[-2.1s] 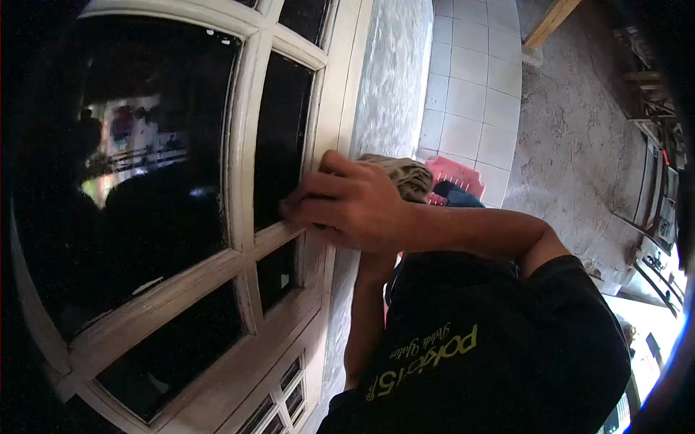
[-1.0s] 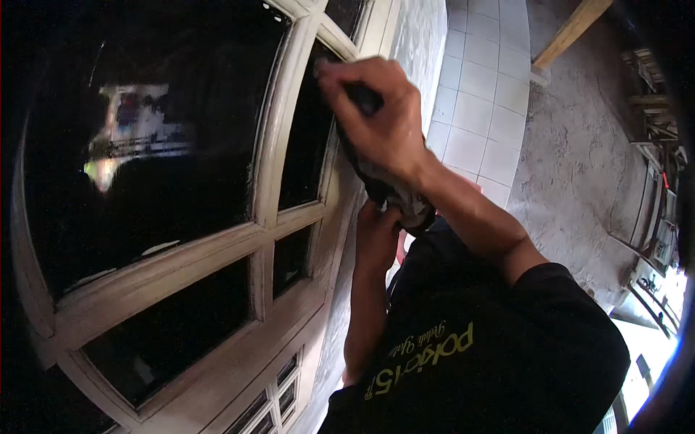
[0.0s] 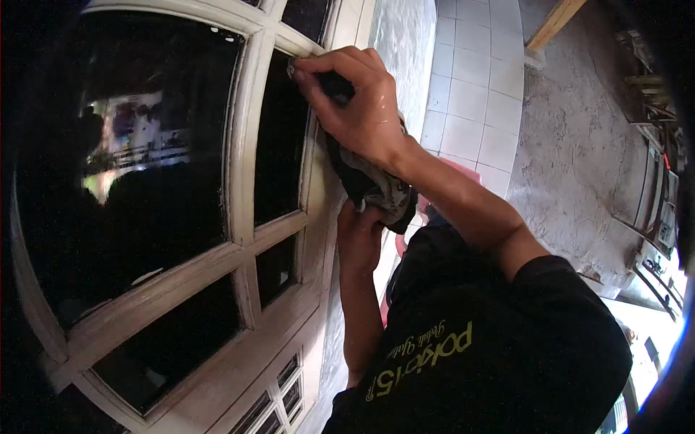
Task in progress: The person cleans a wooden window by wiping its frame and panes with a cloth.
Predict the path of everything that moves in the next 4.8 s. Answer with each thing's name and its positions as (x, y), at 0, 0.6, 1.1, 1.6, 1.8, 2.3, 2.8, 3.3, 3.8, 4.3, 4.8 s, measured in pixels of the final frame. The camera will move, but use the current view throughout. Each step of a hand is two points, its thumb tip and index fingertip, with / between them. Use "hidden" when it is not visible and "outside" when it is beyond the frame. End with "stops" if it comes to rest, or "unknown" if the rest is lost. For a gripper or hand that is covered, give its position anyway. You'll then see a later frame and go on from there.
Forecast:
grey and black cloth: (369, 179) (378, 177) (402, 186) (395, 201) (394, 171) (393, 106) (380, 92) (390, 104) (402, 102) (406, 103) (402, 116)
left hand: (379, 210)/(375, 182) (382, 191)/(381, 170) (406, 203)/(402, 182) (414, 222)/(411, 198) (412, 230)/(394, 199) (424, 169)/(413, 133) (415, 142)/(401, 113) (408, 119)/(396, 100) (421, 123)/(412, 103) (426, 122)/(416, 103) (419, 139)/(410, 113)
right hand: (308, 82)/(306, 74) (289, 87)/(280, 73) (314, 123)/(303, 115) (337, 154)/(326, 145) (380, 99)/(363, 93) outside outside outside (338, 7)/outside (341, 4)/outside (334, 12)/(331, 9)

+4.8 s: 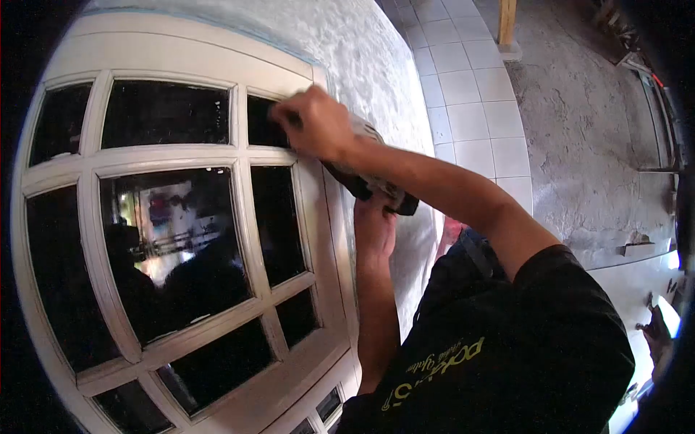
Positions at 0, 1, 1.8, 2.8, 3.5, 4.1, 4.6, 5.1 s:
grey and black cloth: (364, 180) (346, 163) (364, 185) (381, 205) (372, 237) (368, 238) (374, 239) (346, 219)
left hand: (386, 192)/(377, 172) (373, 178)/(370, 166) (392, 198)/(382, 176) (415, 256)/(395, 230) (389, 266)/(388, 263) (389, 267)/(352, 253) (394, 267)/(379, 249) (372, 265)/(361, 246)
right hand: (284, 120)/(282, 117) (275, 111)/(267, 106) (266, 142)/(258, 136) (352, 146)/(338, 155) (343, 188)/(330, 191) (335, 200)/(332, 191) (333, 198)/(335, 183) (302, 159)/(306, 148)

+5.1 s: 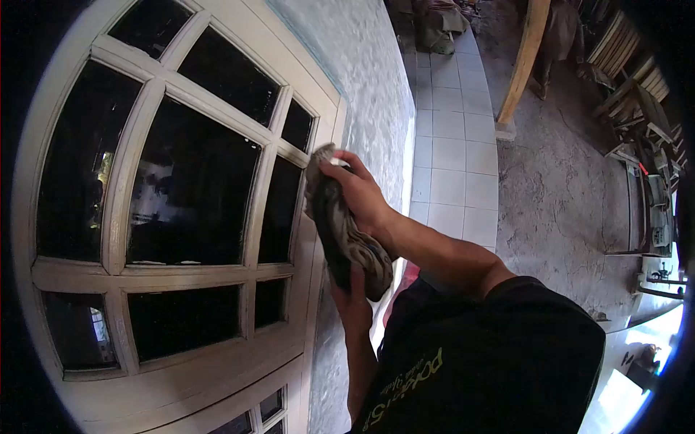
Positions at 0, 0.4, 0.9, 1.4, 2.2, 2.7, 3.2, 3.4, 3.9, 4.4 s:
grey and black cloth: (341, 222) (309, 173) (286, 126) (293, 138) (293, 117) (290, 118) (284, 140) (283, 111) (288, 129) (311, 140)
left hand: (353, 266)/(343, 252) (341, 210)/(323, 194) (286, 143)/(295, 139) (293, 150)/(299, 135) (287, 133)/(297, 122) (292, 138)/(295, 114) (315, 161)/(317, 140) (304, 136)/(313, 129) (302, 141)/(311, 133) (316, 159)/(327, 154)
right hand: (325, 162)/(327, 156) (273, 89)/(274, 87) (218, 38)/(217, 29) (195, 56)/(207, 49) (216, 32)/(221, 29) (212, 34)/(219, 28) (193, 61)/(198, 53) (217, 36)/(224, 30) (198, 53)/(200, 47) (246, 61)/(248, 55)

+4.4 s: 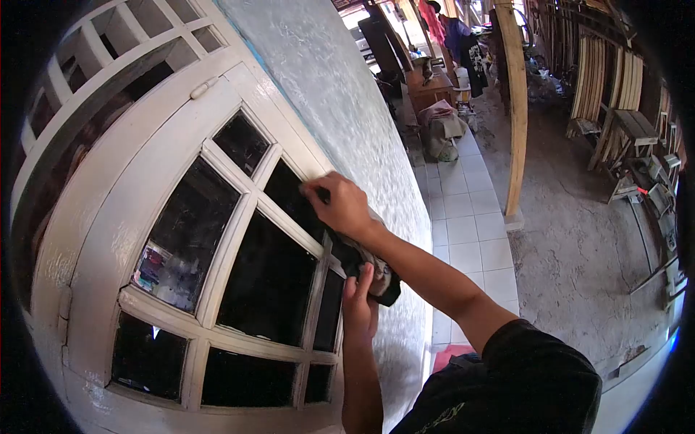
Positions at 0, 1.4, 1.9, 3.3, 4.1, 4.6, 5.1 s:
grey and black cloth: (358, 255) (380, 265) (375, 281) (361, 267) (343, 246) (351, 255) (374, 277)
left hand: (363, 268)/(369, 265) (395, 280)/(393, 268) (398, 293)/(391, 284) (386, 281)/(375, 272) (372, 265)/(366, 259) (376, 277)/(370, 269) (395, 288)/(387, 280)
right hand: (310, 192)/(310, 187) (332, 215)/(333, 213) (313, 228)/(312, 222) (301, 206)/(298, 202) (287, 177)/(284, 172) (306, 191)/(306, 186) (308, 225)/(305, 219)

